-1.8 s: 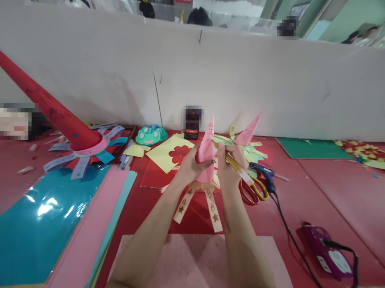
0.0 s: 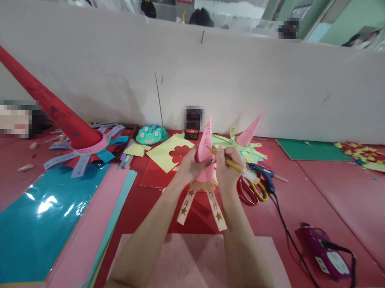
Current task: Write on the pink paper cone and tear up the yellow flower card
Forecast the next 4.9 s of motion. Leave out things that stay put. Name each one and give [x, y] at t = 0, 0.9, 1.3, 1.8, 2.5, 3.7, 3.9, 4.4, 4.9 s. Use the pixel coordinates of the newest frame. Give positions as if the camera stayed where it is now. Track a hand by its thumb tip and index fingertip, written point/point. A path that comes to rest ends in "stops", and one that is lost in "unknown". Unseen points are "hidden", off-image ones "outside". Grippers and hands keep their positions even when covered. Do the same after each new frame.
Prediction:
gold marker pen: [232, 163] [232, 164] [231, 159] [217, 158] [250, 171] [230, 168] [230, 167] stops
left hand: [214, 161]/[206, 147] [213, 160]/[207, 149] [212, 159]/[205, 150] [208, 158]/[200, 146] [214, 164]/[206, 153] stops
right hand: [219, 148]/[220, 159] [220, 147]/[220, 160] [222, 144]/[219, 143] [203, 150]/[213, 147] [238, 148]/[222, 149] [215, 152]/[219, 160] [215, 150]/[219, 160] [212, 150]/[215, 157] [213, 149]/[216, 161]

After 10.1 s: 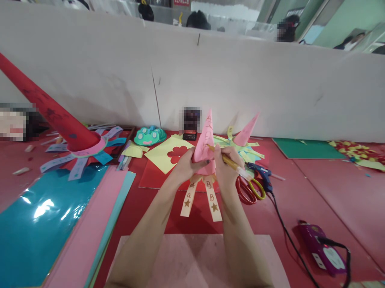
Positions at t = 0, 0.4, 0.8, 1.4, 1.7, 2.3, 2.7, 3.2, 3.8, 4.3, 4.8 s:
pink paper cone hat with lettered peach strips: [205, 147] [205, 147] [205, 148] [204, 147] [202, 144] [208, 142] [207, 140] stops
gold marker pen: [230, 163] [232, 163] [230, 164] [248, 168] [226, 153] [217, 156] [217, 155] [218, 154] stops
left hand: [210, 160]/[205, 154] [210, 160]/[204, 155] [209, 160]/[204, 155] [210, 158]/[204, 151] [207, 158]/[201, 148] [207, 159]/[201, 145] [203, 156]/[199, 147] [203, 156]/[199, 147] [200, 149]/[200, 150] [200, 147]/[200, 147] [205, 155]/[200, 143]
right hand: [217, 147]/[219, 159] [217, 148]/[220, 161] [217, 149]/[220, 162] [240, 148]/[243, 139] [215, 144]/[216, 139] [204, 148]/[209, 146] [203, 149]/[210, 140] [205, 148]/[211, 140] [207, 147]/[212, 140] stops

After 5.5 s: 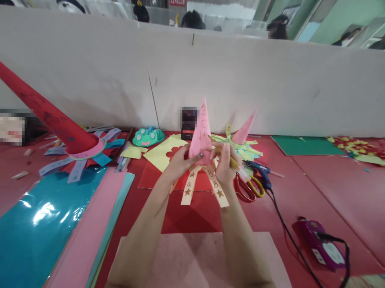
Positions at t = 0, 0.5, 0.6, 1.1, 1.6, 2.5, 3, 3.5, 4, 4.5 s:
gold marker pen: [233, 162] [228, 163] [228, 163] [225, 162] [225, 162] [224, 164] [223, 164] [223, 164] [227, 165] [224, 163]
right hand: [225, 145]/[212, 147] [214, 149]/[217, 159] [214, 149]/[216, 160] [211, 149]/[212, 157] [211, 148]/[214, 158] [210, 149]/[213, 161] [208, 151]/[213, 164] [211, 150]/[215, 164] [214, 150]/[217, 163] [210, 149]/[213, 161]

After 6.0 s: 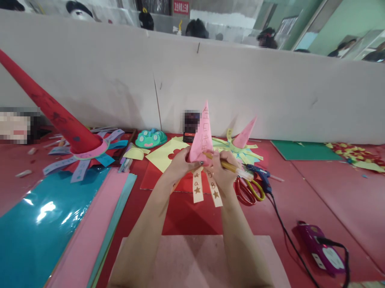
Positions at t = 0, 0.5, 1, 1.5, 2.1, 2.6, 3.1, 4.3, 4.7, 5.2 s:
gold marker pen: [229, 166] [226, 165] [228, 166] [230, 166] [230, 168] [239, 161] [225, 157] [222, 157] stops
left hand: [206, 162]/[201, 149] [206, 161]/[202, 148] [205, 161]/[201, 149] [203, 162]/[201, 150] [202, 162]/[201, 150] [204, 160]/[200, 149] [205, 156]/[202, 148] [197, 148]/[197, 145] [197, 147]/[195, 145] [194, 147]/[193, 143]

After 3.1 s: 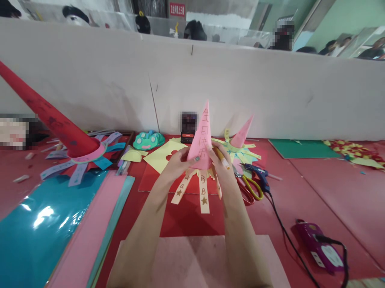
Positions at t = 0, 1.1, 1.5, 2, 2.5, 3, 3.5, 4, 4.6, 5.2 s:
pink paper cone hat with lettered peach strips: [202, 143] [200, 144] [199, 144] [198, 143] [204, 140] [198, 137] [199, 138] [189, 137] [192, 141] [205, 144]
gold marker pen: [221, 158] [218, 158] [217, 158] [218, 158] [223, 157] [221, 156] [220, 157] [209, 159] [215, 157] [217, 156]
left hand: [201, 157]/[199, 149] [193, 149]/[193, 147] [193, 148]/[192, 146] [191, 149]/[189, 144] [201, 159]/[195, 145] [198, 154]/[194, 144] [195, 154]/[191, 142] [197, 156]/[189, 138] [197, 157]/[193, 144] [203, 163]/[193, 140]
right hand: [209, 149]/[208, 144] [206, 152]/[205, 146] [204, 153]/[205, 145] [205, 151]/[206, 144] [211, 149]/[211, 143] [211, 147]/[209, 143] [209, 149]/[210, 142] [199, 150]/[200, 144] [199, 153]/[205, 142] [204, 151]/[210, 141]

